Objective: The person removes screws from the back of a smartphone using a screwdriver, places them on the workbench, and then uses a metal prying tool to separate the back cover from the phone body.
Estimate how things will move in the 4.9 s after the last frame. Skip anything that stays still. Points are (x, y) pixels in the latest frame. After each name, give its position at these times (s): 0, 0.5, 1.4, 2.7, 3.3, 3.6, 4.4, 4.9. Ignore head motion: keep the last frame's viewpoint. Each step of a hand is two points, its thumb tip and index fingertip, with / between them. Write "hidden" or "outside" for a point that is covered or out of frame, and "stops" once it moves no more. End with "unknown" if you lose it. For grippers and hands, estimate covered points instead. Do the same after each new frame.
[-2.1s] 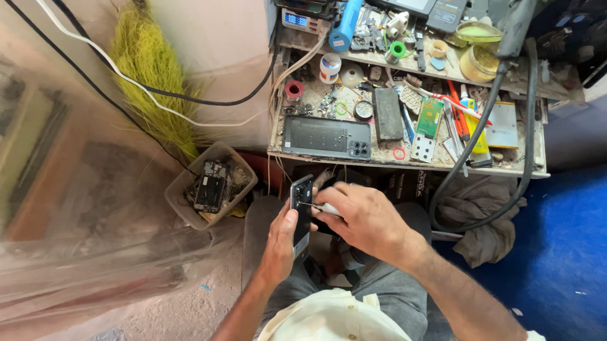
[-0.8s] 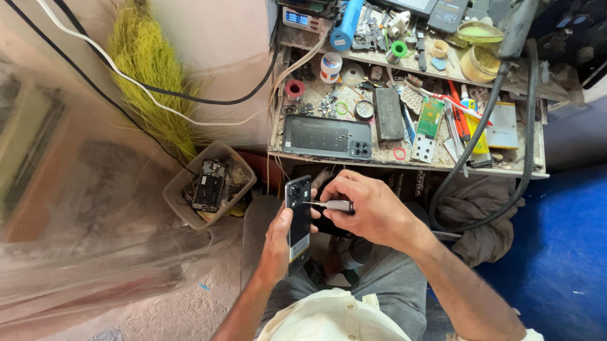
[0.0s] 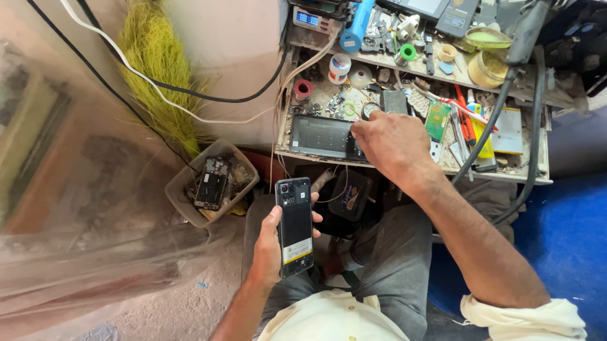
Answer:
black smartphone with exposed battery: (295, 227) (292, 225) (305, 221) (305, 227) (291, 224) (290, 226) (287, 215) (290, 196)
small silver screwdriver: (353, 176) (363, 156) (333, 206) (332, 205) (369, 153) (365, 131) (350, 180) (311, 248)
left hand: (275, 207)/(311, 196) (266, 205)/(307, 190) (289, 210)/(318, 197) (289, 209)/(318, 196) (264, 201)/(303, 190) (264, 203)/(304, 193) (255, 193)/(298, 178) (253, 174)/(299, 156)
right hand: (355, 136)/(357, 134) (357, 167)/(356, 145) (335, 209)/(337, 206) (333, 208)/(332, 194) (366, 161)/(361, 149) (358, 132)/(360, 130) (349, 191)/(343, 168) (302, 257)/(300, 242)

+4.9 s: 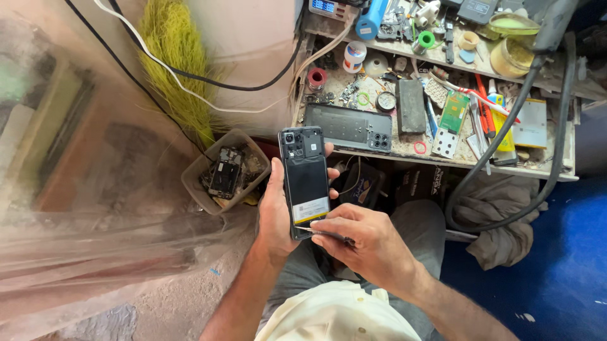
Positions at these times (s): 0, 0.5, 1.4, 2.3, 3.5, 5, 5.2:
black smartphone with exposed battery: (306, 182) (308, 185) (356, 71) (319, 88) (293, 142) (340, 93) (353, 79)
small silver screwdriver: (325, 234) (322, 234) (365, 129) (392, 115) (355, 180) (360, 166) (369, 150)
left hand: (271, 158)/(316, 142) (286, 167)/(317, 152) (340, 47)/(368, 60) (294, 54)/(335, 52) (256, 117)/(299, 98) (329, 63)/(355, 59) (342, 46)/(368, 49)
right hand: (317, 242)/(315, 227) (317, 244)/(323, 234) (365, 136)/(362, 117) (387, 123)/(383, 110) (349, 192)/(340, 173) (349, 180)/(352, 150) (359, 162)/(360, 135)

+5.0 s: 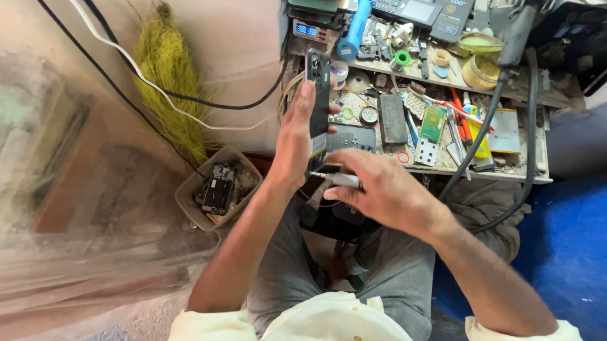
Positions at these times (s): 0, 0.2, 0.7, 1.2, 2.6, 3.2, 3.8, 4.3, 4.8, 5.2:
black smartphone with exposed battery: (318, 112) (329, 99) (329, 91) (320, 94) (258, 204) (265, 202) (267, 186) (266, 187) (272, 185) (289, 155)
small silver screwdriver: (339, 178) (346, 163) (340, 151) (354, 144) hidden (385, 150) (312, 233) (305, 237) (300, 236) (320, 210)
left hand: (305, 86)/(330, 81) (316, 71)/(342, 72) (316, 65)/(342, 70) (304, 66)/(333, 69) (225, 183)/(263, 165) (238, 189)/(268, 164) (234, 173)/(273, 155) (233, 174)/(274, 155) (250, 178)/(276, 159) (272, 142)/(294, 123)
right hand: (328, 192)/(331, 164) (337, 175)/(337, 149) (342, 154)/(340, 140) (349, 152)/(349, 138) (347, 133)/(347, 125) (375, 157)/(377, 137) (306, 244)/(304, 228) (299, 246)/(298, 231) (294, 244)/(300, 233) (315, 223)/(312, 201)

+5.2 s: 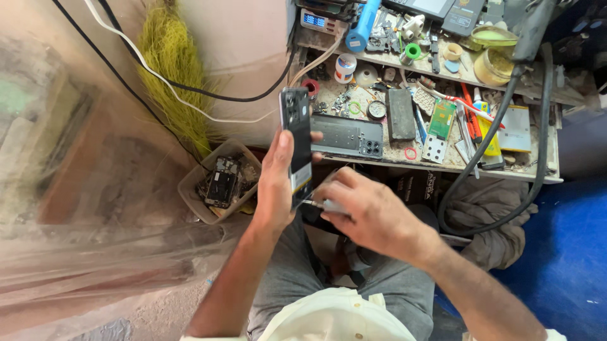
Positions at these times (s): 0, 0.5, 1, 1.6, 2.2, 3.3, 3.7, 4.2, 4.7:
black smartphone with exposed battery: (299, 148) (332, 90) (328, 83) (284, 123) (259, 181) (269, 179) (277, 180) (283, 180) (284, 178)
small silver screwdriver: (329, 206) (350, 150) (357, 140) (371, 128) hidden (313, 223) (314, 224) (324, 223) (320, 221)
left hand: (282, 134)/(305, 116) (318, 72)/(342, 75) (315, 63)/(338, 69) (258, 107)/(291, 88) (229, 168)/(260, 144) (242, 173)/(274, 145) (253, 173)/(283, 153) (261, 170)/(288, 147) (261, 170)/(289, 147)
right hand: (324, 219)/(322, 196) (349, 152)/(346, 137) (348, 144)/(348, 133) (367, 134)/(363, 125) (353, 119)/(355, 116) (308, 227)/(316, 223) (309, 234)/(311, 216) (319, 230)/(313, 209) (318, 227)/(317, 212)

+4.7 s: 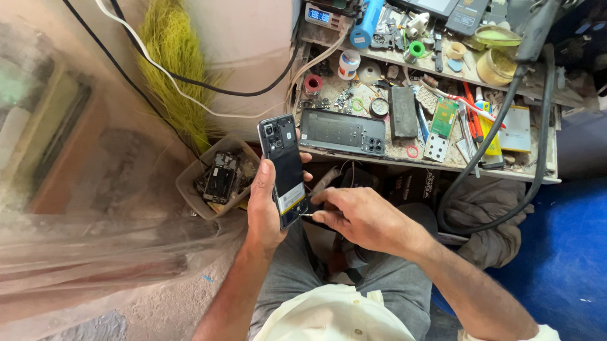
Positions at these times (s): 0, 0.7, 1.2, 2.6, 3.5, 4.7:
black smartphone with exposed battery: (285, 171) (268, 177) (263, 184) (266, 174) (272, 179) (268, 177)
small silver screwdriver: (320, 215) (373, 125) hidden (322, 213) stops
left hand: (261, 163)/(289, 140) (242, 166)/(274, 144) (239, 172)/(271, 150) (230, 162)/(269, 136) (248, 173)/(278, 148) (241, 169)/(277, 143)
right hand: (317, 221)/(317, 206) (370, 131)/(367, 123) (349, 122)/(350, 119) (314, 221)/(313, 206) (310, 221)/(305, 198) (314, 221)/(312, 206)

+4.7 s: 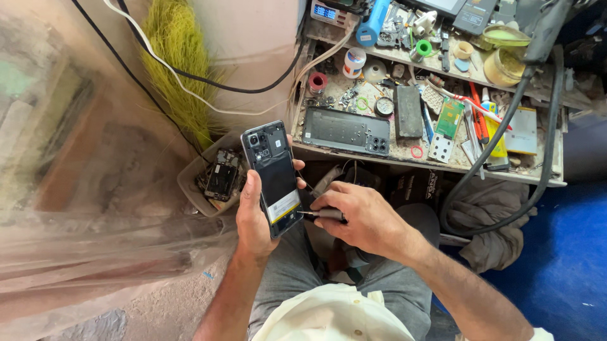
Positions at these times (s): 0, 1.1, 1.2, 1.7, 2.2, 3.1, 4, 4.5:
small silver screwdriver: (323, 214) hidden hidden (331, 212) (316, 221) (319, 223) (324, 220) (378, 137)
left hand: (247, 171)/(283, 145) (240, 171)/(276, 147) (240, 170)/(275, 145) (239, 161)/(276, 136) (245, 168)/(281, 142) (258, 175)/(284, 150) (254, 172)/(283, 146) (245, 171)/(277, 146)
right hand: (320, 224)/(318, 209) (360, 118)/(364, 117) (363, 114)/(364, 110) (325, 221)/(321, 206) (313, 224)/(314, 216) (312, 236)/(312, 211) (322, 231)/(319, 215) (371, 140)/(368, 131)

